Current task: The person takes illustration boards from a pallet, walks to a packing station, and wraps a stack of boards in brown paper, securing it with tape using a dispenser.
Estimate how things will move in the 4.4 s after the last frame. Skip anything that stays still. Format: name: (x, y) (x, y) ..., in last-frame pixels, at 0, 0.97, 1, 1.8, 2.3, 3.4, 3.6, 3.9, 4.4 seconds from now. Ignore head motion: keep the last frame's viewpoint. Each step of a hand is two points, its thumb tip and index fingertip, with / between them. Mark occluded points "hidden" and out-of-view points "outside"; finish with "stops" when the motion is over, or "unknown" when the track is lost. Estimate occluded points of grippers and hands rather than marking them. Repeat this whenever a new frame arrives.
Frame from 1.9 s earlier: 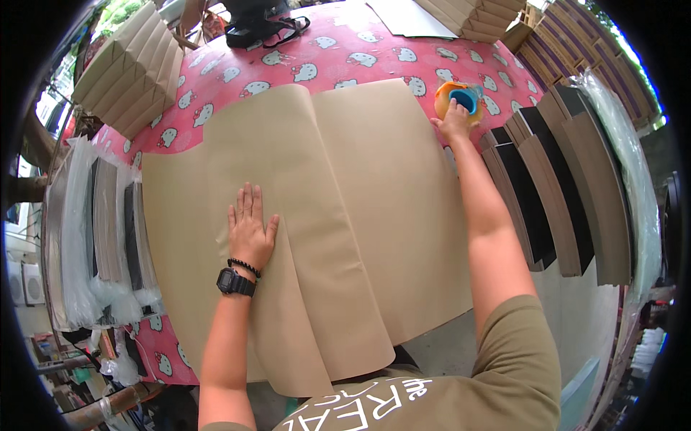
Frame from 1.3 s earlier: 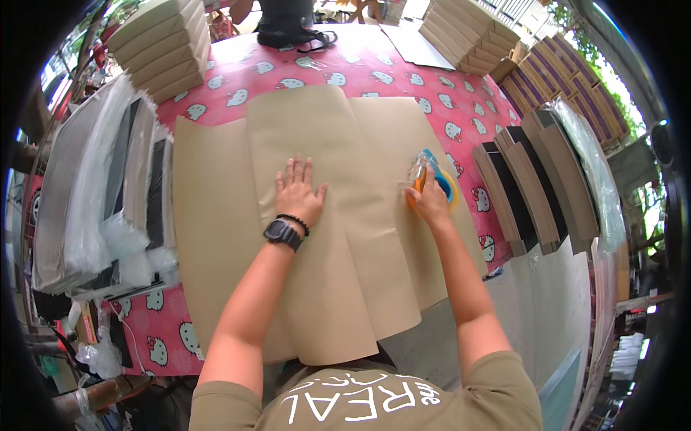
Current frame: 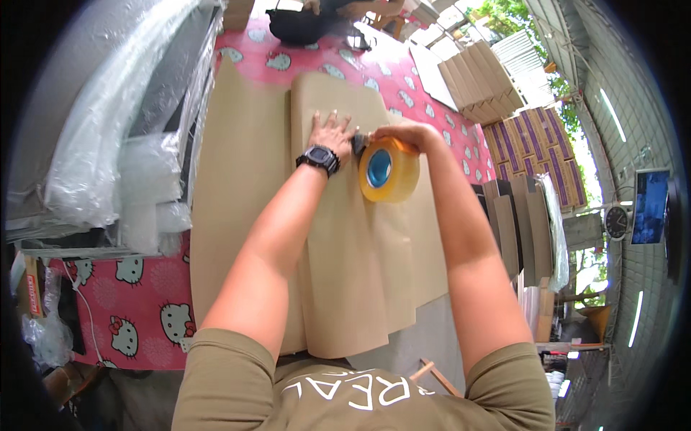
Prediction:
orange and blue tape dispenser: (387, 168) (429, 355) (428, 354) (386, 194) (473, 278) (437, 229) stops
stack of boards wrapped in brown paper: (345, 205) (353, 214) (351, 214) (329, 212) (357, 215) (344, 206) (339, 207) (338, 212) (335, 207)
left hand: (346, 140)/(355, 126) (352, 139)/(358, 124) (351, 138)/(355, 122) (340, 138)/(338, 115) (367, 295)/(377, 266) (349, 191)/(344, 158) (359, 139)/(352, 116) (359, 118)/(339, 115) (343, 155)/(346, 132)
right hand: (374, 137)/(379, 146) (397, 361)/(397, 349) (404, 353)/(398, 336) (386, 205)/(425, 177) (469, 286)/(493, 268) (321, 298)/(333, 288) (309, 298)/(322, 287) (307, 296)/(321, 286) (307, 290)/(322, 279)

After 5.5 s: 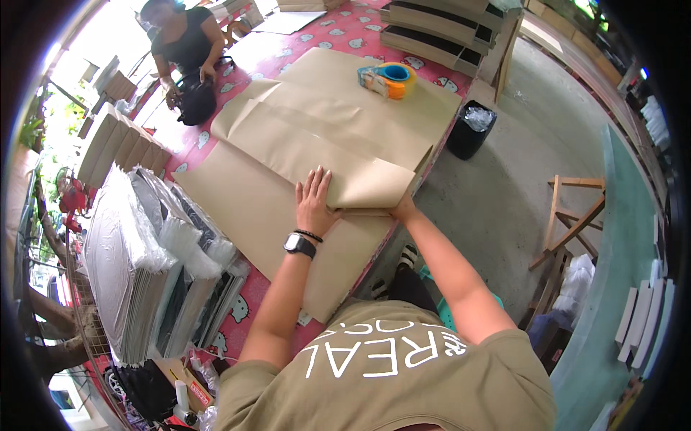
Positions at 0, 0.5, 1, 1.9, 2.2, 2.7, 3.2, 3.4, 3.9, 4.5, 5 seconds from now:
stack of boards wrapped in brown paper: (311, 145) (312, 149) (315, 150) (314, 142) (319, 138) (320, 137) (324, 135) (325, 138) (311, 137) (308, 143) (298, 136)
left hand: (342, 211)/(328, 172) (347, 210)/(313, 181) (340, 211)/(314, 182) (335, 206)/(345, 185) (366, 174)/(357, 148) (388, 138)/(365, 112) (384, 127)/(362, 105) (347, 144)/(317, 135) (368, 153)/(337, 144) (297, 194)/(292, 202) (333, 199)/(296, 220)
right hand: (376, 197)/(376, 180) (381, 236)/(379, 222) (389, 226)/(391, 205) (414, 186)/(414, 190) (434, 149)/(437, 137) (404, 184)/(390, 169) (415, 196)/(397, 186) (415, 185)/(407, 191) (384, 141)/(381, 159) (379, 130)/(375, 133) (357, 171)/(336, 155)

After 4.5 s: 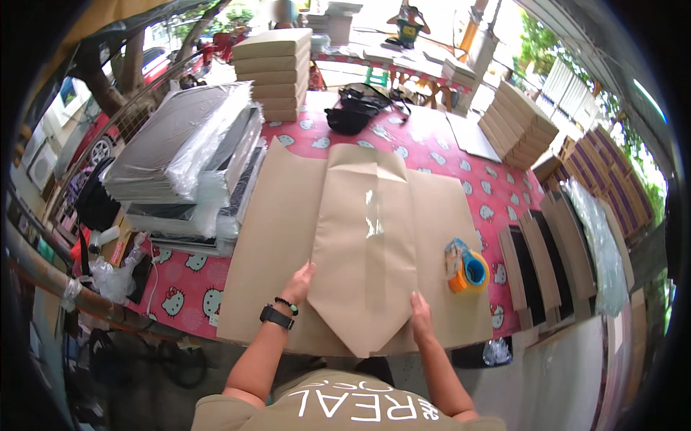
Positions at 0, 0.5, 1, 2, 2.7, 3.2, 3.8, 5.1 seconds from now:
orange and blue tape dispenser: (468, 267) (468, 267) (468, 267) (468, 267) (468, 267) (468, 267) (468, 267) (429, 264)
stack of boards wrapped in brown paper: (364, 242) (360, 233) (354, 236) (350, 252) (346, 255) (344, 249) (344, 236) (345, 247)
left hand: (313, 262)/(308, 258) (325, 294)/(289, 274) (333, 320)/(293, 298) (334, 318)/(297, 296) (287, 330)/(302, 312) (299, 297)/(300, 296) (307, 296)/(282, 282) (330, 284)/(282, 286)
right hand: (411, 295)/(409, 291) (359, 301)/(363, 275) (354, 325)/(351, 294) (280, 293)/(268, 270) (326, 342)/(327, 317) (346, 320)/(349, 310) (338, 299)/(341, 298) (439, 262)/(435, 236)

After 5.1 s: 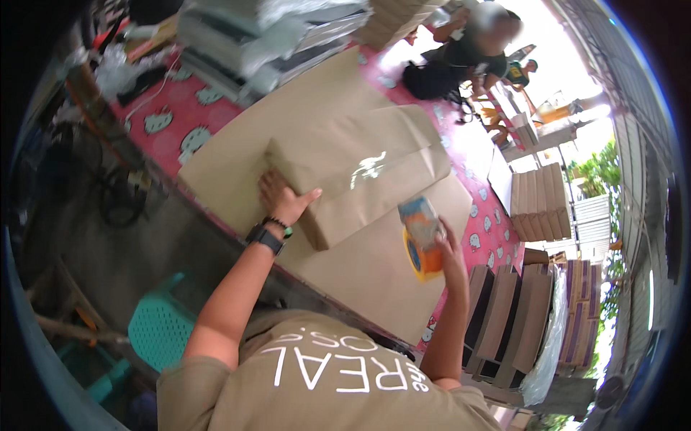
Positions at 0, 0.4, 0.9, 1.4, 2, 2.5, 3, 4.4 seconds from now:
orange and blue tape dispenser: (423, 239) (333, 148) (345, 163) (365, 190) (379, 253) (412, 294) (426, 262) (462, 270)
stack of boards wrapped in brown paper: (356, 172) (343, 196) (339, 199) (326, 156) (343, 170) (349, 173) (357, 171) (372, 210)
left hand: (320, 195)/(273, 168) (331, 195)/(281, 169) (331, 194)/(292, 154) (330, 193)/(290, 152) (331, 177)/(327, 149) (343, 208)/(344, 182) (326, 172)/(332, 150) (377, 157)/(360, 158)
right hand: (433, 243)/(442, 220) (327, 125)/(340, 120) (328, 135)/(338, 139) (339, 159)/(347, 168) (359, 227)/(363, 218) (381, 274)/(385, 267) (402, 272)/(426, 245) (404, 248)/(395, 257)

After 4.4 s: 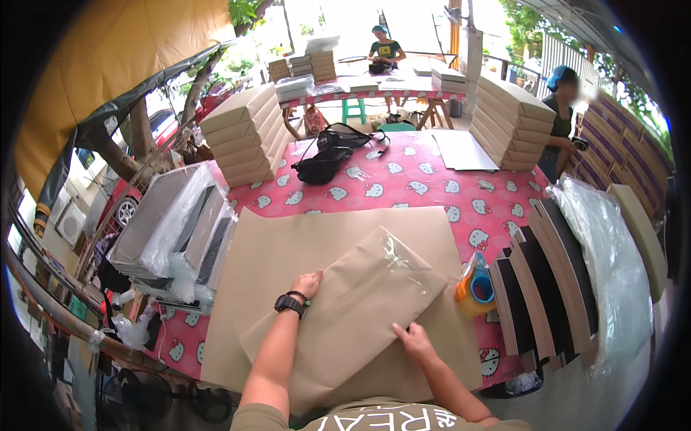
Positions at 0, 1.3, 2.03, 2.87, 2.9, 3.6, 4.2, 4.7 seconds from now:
orange and blue tape dispenser: (476, 287) (476, 287) (476, 287) (450, 271) (443, 263) (428, 244) (455, 355) (455, 355)
stack of boards wrapped in brown paper: (351, 312) (359, 303) (342, 299) (346, 292) (344, 292) (345, 290) (344, 300) (359, 299)
left hand: (323, 270)/(319, 277) (284, 318)/(282, 323) (344, 291)/(347, 265) (337, 357)/(350, 326) (336, 356)/(350, 326) (340, 353)/(352, 325) (332, 334)/(328, 329) (316, 326)/(315, 301)
right hand: (394, 323)/(402, 331) (349, 363)/(359, 356) (300, 394)/(310, 387) (472, 260)/(476, 253) (469, 254)/(471, 246) (448, 232)/(449, 236) (403, 412)/(402, 413) (349, 359)/(368, 354)

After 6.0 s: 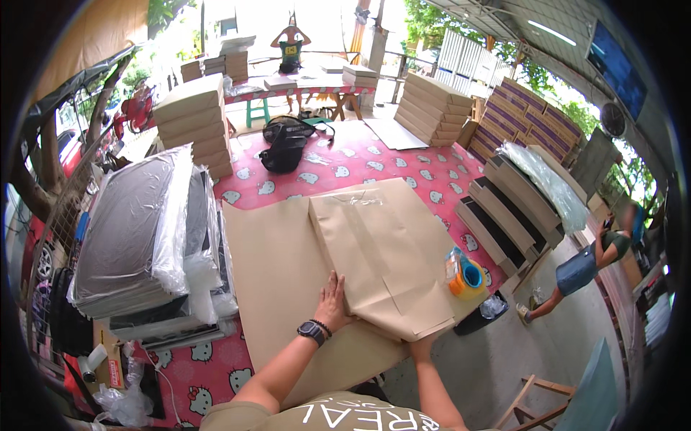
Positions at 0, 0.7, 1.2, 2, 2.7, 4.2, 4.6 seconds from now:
left hand: (357, 318)/(341, 276) (355, 315)/(335, 284) (359, 313)/(374, 294) (352, 311)/(367, 298) (433, 280)/(426, 259) (414, 281)/(406, 269) (410, 277)/(404, 262)
right hand: (407, 329)/(412, 319) (370, 347)/(379, 326) (393, 329)/(395, 320) (419, 337)/(418, 340) (423, 323)/(422, 311) (415, 333)/(405, 315) (420, 324)/(411, 306)

